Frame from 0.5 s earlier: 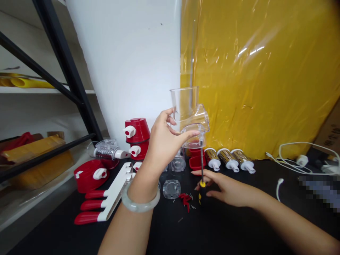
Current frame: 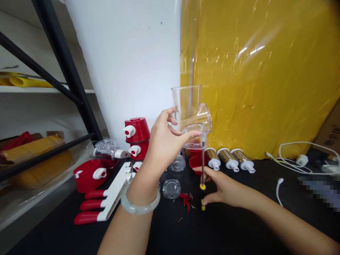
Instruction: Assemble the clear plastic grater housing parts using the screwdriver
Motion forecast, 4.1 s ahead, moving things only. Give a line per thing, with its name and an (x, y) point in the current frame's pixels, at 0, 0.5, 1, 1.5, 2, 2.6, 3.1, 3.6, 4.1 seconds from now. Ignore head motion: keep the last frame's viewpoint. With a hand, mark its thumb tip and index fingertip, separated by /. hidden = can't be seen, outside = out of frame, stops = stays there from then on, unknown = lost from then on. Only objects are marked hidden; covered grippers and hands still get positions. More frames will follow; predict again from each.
right hand: (204, 202)/(193, 171) (204, 199)/(192, 171) (202, 198)/(193, 171) (200, 198)/(193, 169) (200, 197)/(191, 170) (200, 199)/(192, 172) (198, 201)/(191, 175) (202, 179)/(197, 161) (195, 156)/(209, 136)

